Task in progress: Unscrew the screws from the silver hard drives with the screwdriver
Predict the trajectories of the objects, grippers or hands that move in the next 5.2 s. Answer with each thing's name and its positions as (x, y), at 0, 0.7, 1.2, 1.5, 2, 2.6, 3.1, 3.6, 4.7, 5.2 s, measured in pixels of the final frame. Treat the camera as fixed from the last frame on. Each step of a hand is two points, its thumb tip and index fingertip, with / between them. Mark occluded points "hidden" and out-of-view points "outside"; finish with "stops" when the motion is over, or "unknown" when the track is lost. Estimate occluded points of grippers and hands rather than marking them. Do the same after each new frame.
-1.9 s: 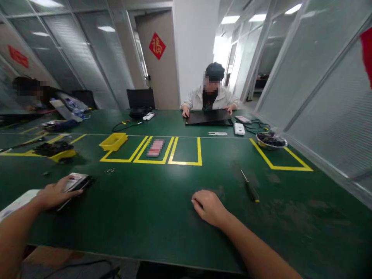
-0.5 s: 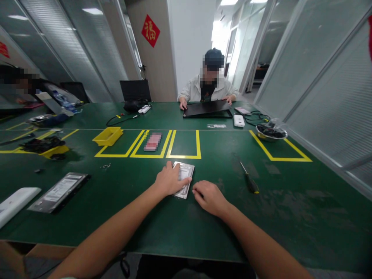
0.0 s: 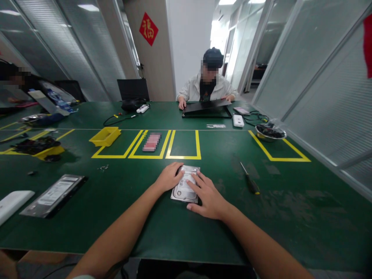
left hand: (183, 170)/(184, 164) (184, 174)/(183, 169) (152, 159)/(148, 151) unknown

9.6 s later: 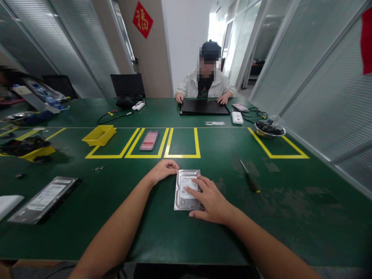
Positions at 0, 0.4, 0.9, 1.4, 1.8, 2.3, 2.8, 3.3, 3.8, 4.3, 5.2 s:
black and yellow screwdriver: (252, 181) (252, 181) (252, 181) (252, 181) (252, 181) (250, 179) (244, 155) (195, 143) (189, 145) (187, 147) (185, 148)

